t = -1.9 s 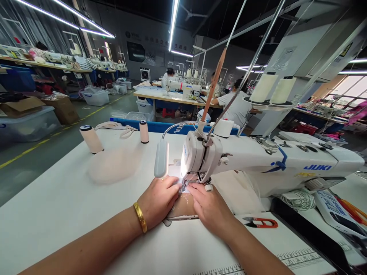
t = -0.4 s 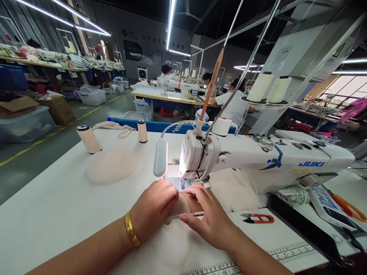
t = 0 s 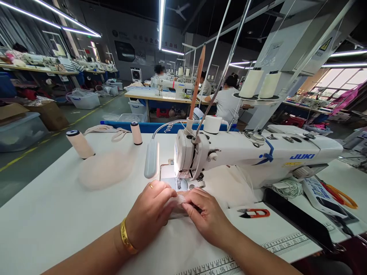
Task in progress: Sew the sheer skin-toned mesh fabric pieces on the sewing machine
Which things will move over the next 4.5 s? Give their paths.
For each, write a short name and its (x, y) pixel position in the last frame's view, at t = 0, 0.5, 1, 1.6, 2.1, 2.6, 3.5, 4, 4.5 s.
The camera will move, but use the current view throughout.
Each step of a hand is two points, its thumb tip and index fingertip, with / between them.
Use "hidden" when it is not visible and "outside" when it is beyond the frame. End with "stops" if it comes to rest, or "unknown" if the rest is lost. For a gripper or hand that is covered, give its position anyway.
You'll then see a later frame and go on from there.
sheer skin-toned mesh piece: (178, 218) (178, 217) (179, 218) (178, 217) (178, 218) outside (179, 223) (183, 214) (183, 212)
left hand: (172, 198)/(176, 202) (169, 198)/(175, 206) (172, 199)/(184, 196) (172, 196)/(180, 198) (174, 197)/(180, 202) (201, 265)/(195, 274) (180, 202)/(177, 213) (178, 199)/(181, 201) (177, 197)/(182, 197)
right hand: (186, 202)/(185, 211) (185, 204)/(180, 204) (186, 201)/(183, 209) (185, 201)/(180, 208) (185, 204)/(179, 199) (208, 260)/(214, 264) (185, 205)/(185, 208) (187, 196)/(181, 199) (188, 194)/(182, 195)

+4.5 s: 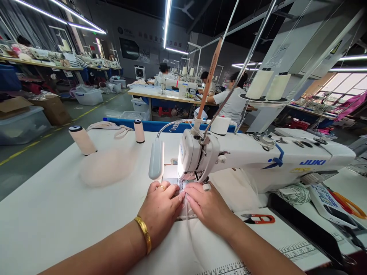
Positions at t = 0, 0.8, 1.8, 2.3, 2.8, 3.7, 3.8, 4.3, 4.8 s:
sheer skin-toned mesh piece: (185, 214) (184, 199) (185, 200) (184, 198) (183, 196) (182, 189) (180, 187) (183, 192) (182, 195)
left hand: (180, 198)/(185, 198) (171, 201)/(184, 201) (178, 200)/(180, 210) (176, 198)/(181, 206) (175, 192)/(180, 199) (176, 198)/(169, 199) (175, 203)/(170, 207) (178, 203)/(176, 210) (177, 205)/(181, 212)
right hand: (191, 195)/(184, 196) (190, 208)/(190, 214) (186, 217)/(196, 219) (186, 215)/(186, 212) (186, 209)/(186, 209) (192, 205)/(183, 203) (193, 204)/(183, 203) (194, 205)/(185, 208) (194, 205)/(184, 207)

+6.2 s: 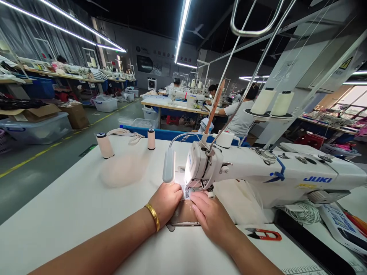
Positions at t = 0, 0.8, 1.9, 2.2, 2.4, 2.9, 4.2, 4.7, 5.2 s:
sheer skin-toned mesh piece: (185, 191) (188, 193) (182, 226) (180, 234) (182, 235) (178, 245) (163, 256) (161, 262) (157, 265)
orange thread snips: (265, 235) (265, 235) (265, 235) (261, 236) (259, 237) (229, 239) (229, 246) stops
left hand: (178, 194)/(179, 201) (183, 197)/(181, 199) (184, 236)/(177, 232) (180, 240)/(173, 234) (183, 235)/(175, 231) (183, 237)/(175, 235) (179, 231)/(171, 230) (178, 233)/(167, 230) (169, 250)/(160, 234)
right hand: (196, 204)/(187, 199) (199, 209)/(190, 207) (187, 216)/(180, 224) (243, 227)/(237, 224) (264, 243)/(259, 234) (232, 236)/(225, 220) (177, 232)/(183, 242) (175, 235)/(182, 243) (164, 246)/(173, 246)

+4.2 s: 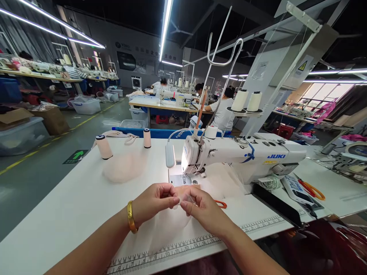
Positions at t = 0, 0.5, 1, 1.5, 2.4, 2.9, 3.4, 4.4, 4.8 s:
sheer skin-toned mesh piece: (171, 223) (170, 227) (168, 230) (151, 226) (119, 170) (132, 173) (128, 165) stops
sheer skin-toned mesh piece: hidden hidden hidden hidden hidden hidden (221, 179) (219, 178) (226, 185)
orange thread snips: (218, 204) (218, 204) (218, 204) (218, 204) hidden hidden (211, 197) (259, 202) (259, 202)
left hand: (183, 199)/(176, 203) (182, 199)/(173, 202) (178, 207)/(169, 204) (152, 208)/(150, 205) (104, 155)/(110, 152) (129, 174)/(127, 158) (154, 185)/(160, 175) (214, 199)/(217, 202) (207, 199)/(206, 189)
right hand: (181, 202)/(186, 208) (179, 203)/(185, 209) (173, 210)/(179, 211) (158, 212)/(166, 207) (131, 153)/(134, 152) (145, 173)/(143, 164) (217, 207)/(214, 203) (232, 180)/(228, 181) (234, 181)/(233, 189)

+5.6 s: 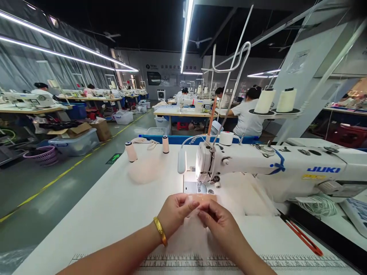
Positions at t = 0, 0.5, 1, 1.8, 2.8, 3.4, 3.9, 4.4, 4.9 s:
sheer skin-toned mesh piece: (192, 225) (197, 213) (197, 216) (205, 218) (203, 216) stops
left hand: (204, 200)/(185, 211) (192, 200)/(176, 202) (200, 188)/(188, 200) (204, 208)/(194, 207) (202, 198)/(195, 204) (202, 199)/(196, 198) (201, 200)/(194, 200) stops
right hand: (196, 208)/(196, 215) (211, 196)/(209, 197) (212, 214)/(213, 211) (213, 212)/(214, 212) (201, 197)/(204, 202) stops

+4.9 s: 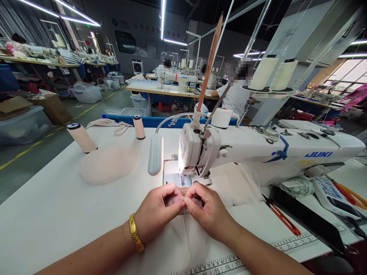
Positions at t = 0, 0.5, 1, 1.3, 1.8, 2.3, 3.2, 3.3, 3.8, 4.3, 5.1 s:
sheer skin-toned mesh piece: (186, 228) (184, 223) (185, 217) (186, 210) (187, 204) (185, 197) (184, 202) (184, 203) (183, 199) (183, 185) (185, 197)
left hand: (187, 201)/(178, 206) (179, 194)/(179, 200) (180, 194)/(183, 202) (180, 196)/(186, 196) (182, 207)/(185, 197) (171, 199)/(174, 207) (181, 201)/(177, 213) (178, 204)/(178, 216) (172, 196)/(183, 200) (174, 188)/(181, 193) (179, 205)/(187, 211)
right hand: (186, 200)/(190, 205) (188, 192)/(189, 196) (192, 193)/(184, 196) (192, 190)/(186, 192) (193, 190)/(186, 191) (193, 198)/(189, 204) (191, 207)/(194, 214) (192, 210)/(192, 214) (194, 206)/(193, 210) (193, 186)/(189, 194) (192, 206)/(196, 214)

